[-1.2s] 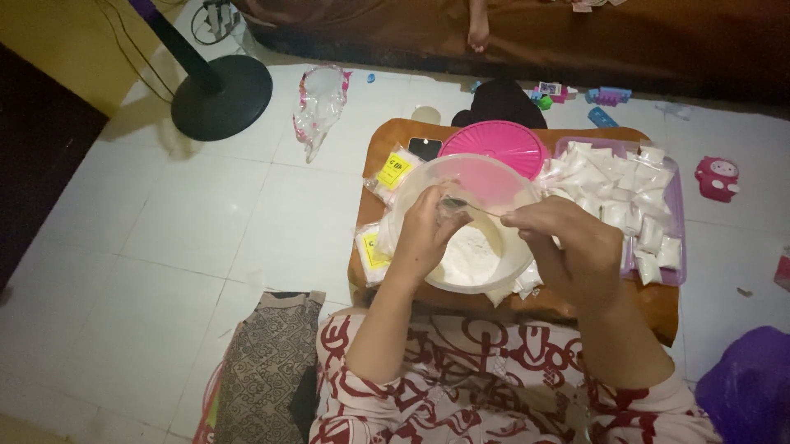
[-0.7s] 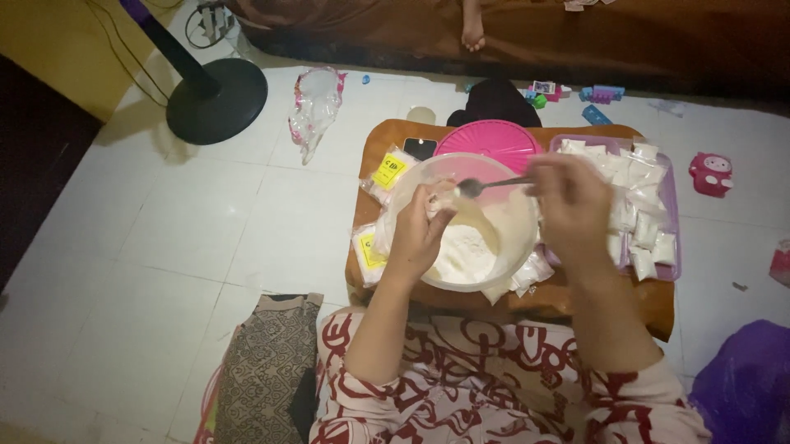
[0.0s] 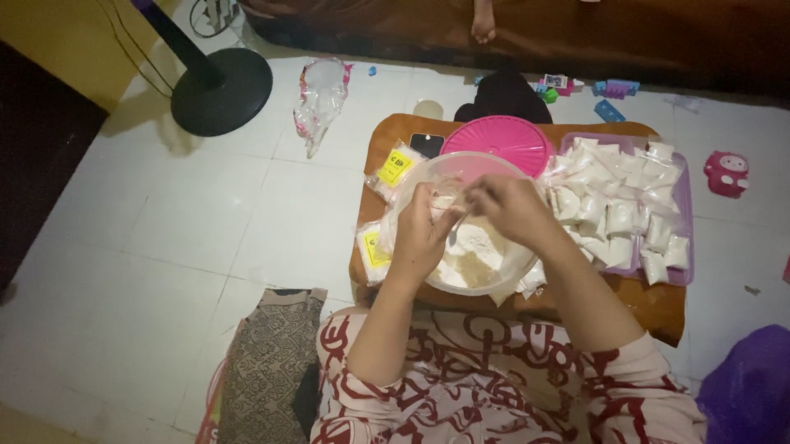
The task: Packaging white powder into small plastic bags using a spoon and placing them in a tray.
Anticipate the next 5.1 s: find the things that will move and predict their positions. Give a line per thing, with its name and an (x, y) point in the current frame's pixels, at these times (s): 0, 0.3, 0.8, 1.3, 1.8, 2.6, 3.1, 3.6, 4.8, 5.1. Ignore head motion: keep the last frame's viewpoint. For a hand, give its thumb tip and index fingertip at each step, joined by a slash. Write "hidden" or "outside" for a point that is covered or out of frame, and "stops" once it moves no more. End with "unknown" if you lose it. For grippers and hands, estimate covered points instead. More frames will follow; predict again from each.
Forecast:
metal spoon: (465, 217) (518, 181) (548, 173) (493, 209) (519, 198) (459, 239) (534, 174) (532, 184) (478, 248) (487, 256)
small clear plastic bag of powder: (444, 202) (451, 202) (461, 206) (455, 205) (449, 203) (445, 203) (453, 202) (453, 207) (445, 209) (446, 207)
left hand: (471, 205)/(446, 195) (475, 209)/(445, 198) (475, 221)/(460, 188) (475, 219)/(461, 185) (477, 205)/(457, 191) (480, 207)/(446, 186) (476, 216)/(464, 185) (479, 219)/(463, 187) (483, 213)/(455, 198) (484, 213)/(449, 202)
right hand: (474, 196)/(470, 194) (564, 150)/(552, 150) (618, 146)/(605, 145) (519, 208)/(507, 200) (607, 216)/(583, 211) (466, 219)/(453, 217) (593, 136)/(581, 137) (593, 152)/(581, 151) (491, 227)/(490, 232) (498, 234)/(498, 239)

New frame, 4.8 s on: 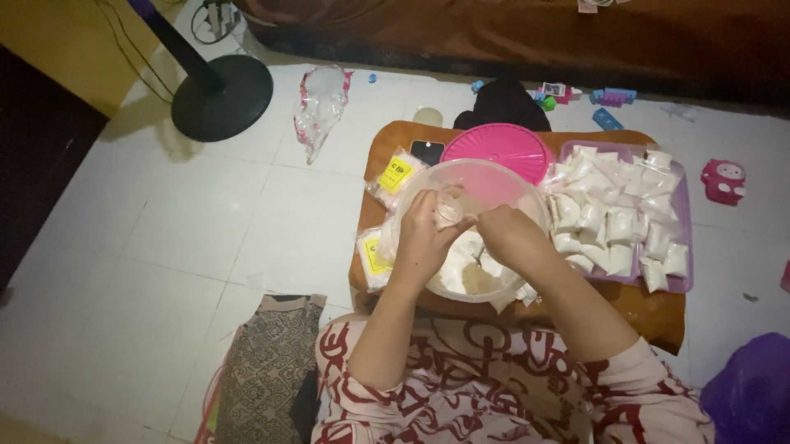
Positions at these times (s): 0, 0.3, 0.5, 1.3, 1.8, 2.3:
small clear plastic bag of powder: (448, 212) (449, 210) (450, 210) (457, 209) (472, 212) (469, 217)
left hand: (486, 217)/(458, 201) (488, 216)/(452, 205) (484, 216)/(452, 206) (468, 225)/(453, 204) (460, 202)/(463, 199) (458, 201)/(460, 206)
right hand: (493, 231)/(492, 235) (501, 238)/(500, 243) (486, 199)/(482, 200) (473, 209)/(473, 209) (490, 205)/(491, 207) (482, 212)/(483, 210)

